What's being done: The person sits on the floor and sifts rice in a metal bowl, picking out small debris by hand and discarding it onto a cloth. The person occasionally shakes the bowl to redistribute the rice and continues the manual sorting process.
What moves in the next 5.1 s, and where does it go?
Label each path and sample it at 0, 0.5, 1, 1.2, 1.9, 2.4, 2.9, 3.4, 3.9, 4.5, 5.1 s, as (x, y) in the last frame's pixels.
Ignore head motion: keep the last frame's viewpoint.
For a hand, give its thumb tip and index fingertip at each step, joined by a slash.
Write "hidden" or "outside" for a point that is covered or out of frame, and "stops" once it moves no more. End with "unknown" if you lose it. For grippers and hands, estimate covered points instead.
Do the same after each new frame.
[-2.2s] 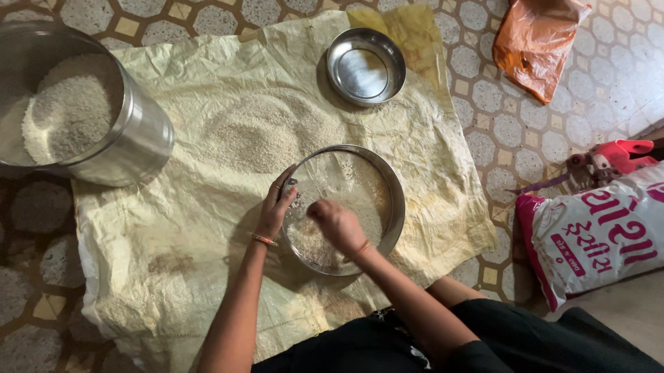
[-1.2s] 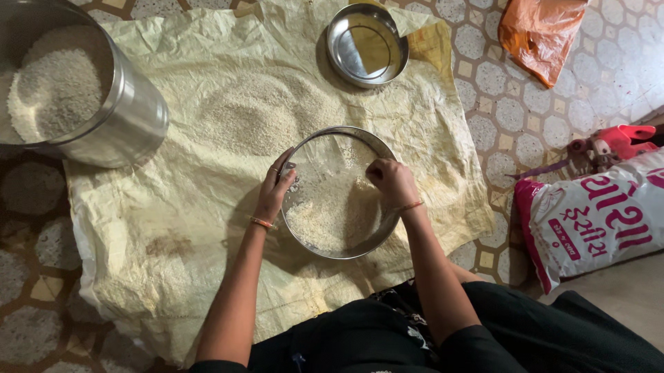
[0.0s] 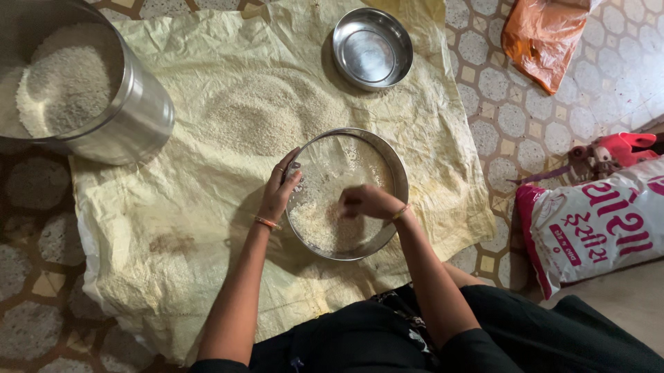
round metal sieve: (345, 195) (345, 193) (345, 194) (345, 192) (275, 126) outside outside outside (324, 150) (300, 210) (300, 210)
left hand: (299, 172)/(296, 150) (299, 173)/(296, 149) (298, 172)/(296, 149) (291, 173)/(287, 158) (173, 136)/(173, 121) outside (12, 48)/outside outside (264, 156)/(255, 150) (275, 153)/(257, 110) (284, 81)/(271, 67)
right hand: (342, 208)/(341, 208) (352, 172)/(350, 174) (353, 182)/(349, 182) (388, 181)/(385, 178) (375, 159)/(372, 151) (359, 166)/(356, 158) (358, 166)/(354, 159) (353, 164)/(345, 155) (370, 158)/(372, 151) (336, 145)/(345, 126) (297, 80)/(297, 69)

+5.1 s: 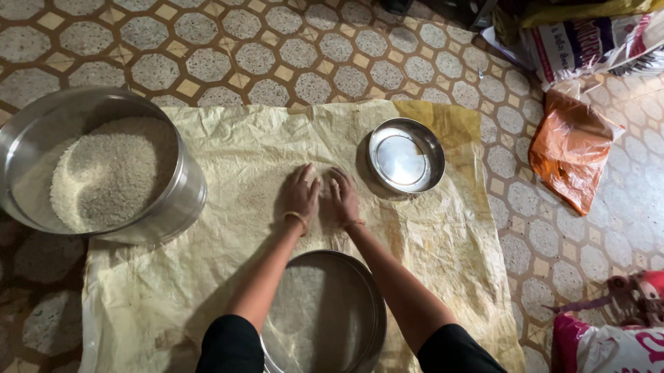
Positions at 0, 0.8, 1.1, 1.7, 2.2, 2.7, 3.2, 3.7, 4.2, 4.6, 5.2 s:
round metal sieve: (322, 314) (322, 314) (322, 314) (320, 318) (314, 282) (313, 279) (311, 275) (314, 276) (312, 265) (326, 253) (330, 264)
left hand: (317, 181)/(307, 165) (310, 274)/(313, 255) (325, 285)/(310, 266) (277, 295)/(261, 290) (252, 276)/(258, 271) (254, 263)/(265, 262) (262, 272)/(265, 269) (264, 269)/(264, 259) (260, 264)/(262, 260) (274, 266)/(260, 250) (282, 268)/(273, 247)
right hand: (330, 181)/(332, 169) (341, 271)/(325, 262) (338, 282)/(318, 279) (376, 293)/(391, 302) (382, 280)/(372, 281) (389, 277)/(374, 272) (393, 278)/(375, 270) (396, 275)/(378, 270) (387, 277)/(373, 269) (376, 296)/(382, 271) (393, 286)/(387, 281)

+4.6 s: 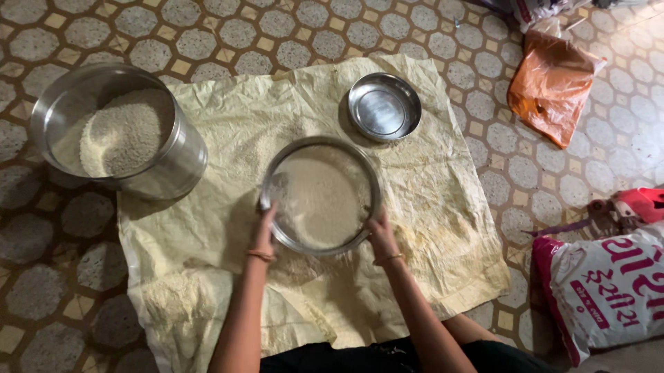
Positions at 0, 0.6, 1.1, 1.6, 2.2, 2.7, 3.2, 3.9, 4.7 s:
round metal sieve: (320, 195) (324, 203) (350, 227) (359, 238) stops
left hand: (273, 204)/(262, 196) (279, 202)/(271, 189) (301, 212)/(303, 206) (312, 218)/(309, 202) stops
right hand: (364, 224)/(369, 204) (377, 213)/(374, 213) (407, 201)/(395, 201) (396, 211)/(398, 212) (322, 229)/(323, 227) (315, 231)/(319, 226) (322, 230)/(324, 229) (322, 220)/(319, 215) (336, 219)/(336, 216)

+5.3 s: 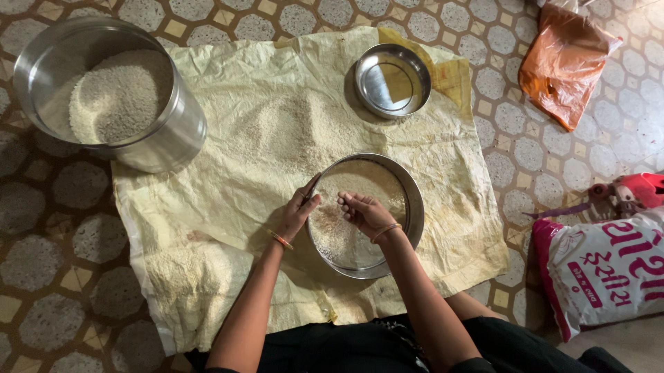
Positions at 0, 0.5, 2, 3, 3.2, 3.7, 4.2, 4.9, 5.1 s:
right hand: (350, 195)/(341, 196) (344, 199)/(338, 199) (395, 192)/(392, 188) (348, 260)/(336, 257) (320, 230)/(313, 225) (349, 212)/(348, 207) (362, 203)/(359, 203) stops

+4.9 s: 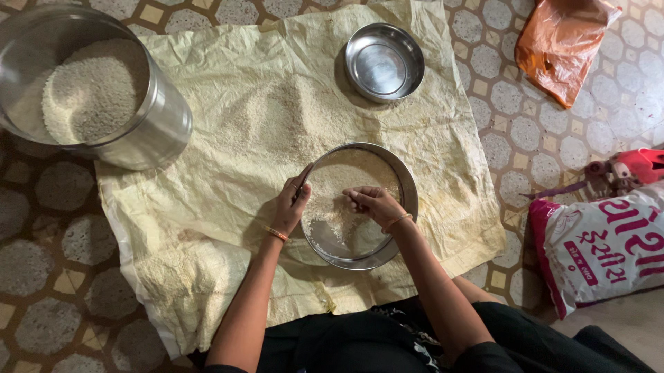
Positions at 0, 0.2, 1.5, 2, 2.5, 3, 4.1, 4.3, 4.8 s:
round metal sieve: (358, 206) (358, 206) (358, 206) (358, 206) (359, 206) (358, 206) (349, 193) (345, 180) (350, 193)
left hand: (307, 189)/(309, 178) (307, 189)/(308, 176) (313, 190)/(308, 167) (313, 190)/(309, 167) (314, 190)/(308, 166) (313, 190)/(309, 167) (293, 187)/(293, 184) stops
right hand: (356, 192)/(347, 193) (354, 191)/(352, 193) (366, 193)/(359, 190) (347, 208)/(345, 205) (339, 216)/(338, 213) (365, 187)/(371, 187) (423, 157)/(418, 168) (434, 155)/(432, 159) (491, 156)/(485, 161)

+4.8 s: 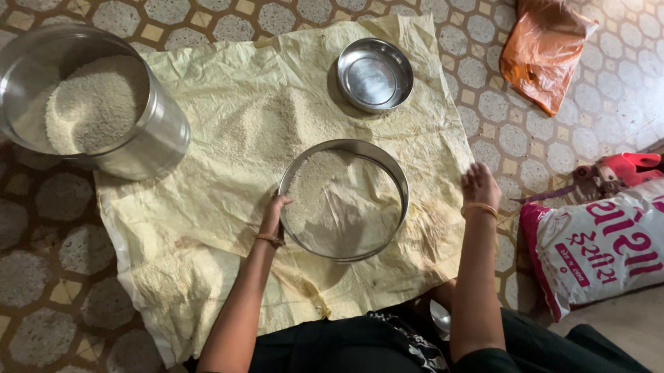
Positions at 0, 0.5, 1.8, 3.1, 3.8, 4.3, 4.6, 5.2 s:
round metal sieve: (343, 200) (304, 192) (344, 190) (314, 179) (312, 181) (318, 180) (319, 182) (320, 186)
left hand: (287, 197)/(290, 193) (251, 182)/(246, 163) (289, 194)/(285, 183) (265, 170)/(263, 151) (263, 174)/(259, 158) (274, 176)/(268, 155) stops
right hand: (478, 161)/(472, 165) (363, 183)/(361, 178) (410, 169)/(392, 174) (358, 197)/(369, 185) (294, 200)/(280, 193) (315, 198)/(300, 186) (314, 217)/(300, 203) (324, 221)/(318, 214)

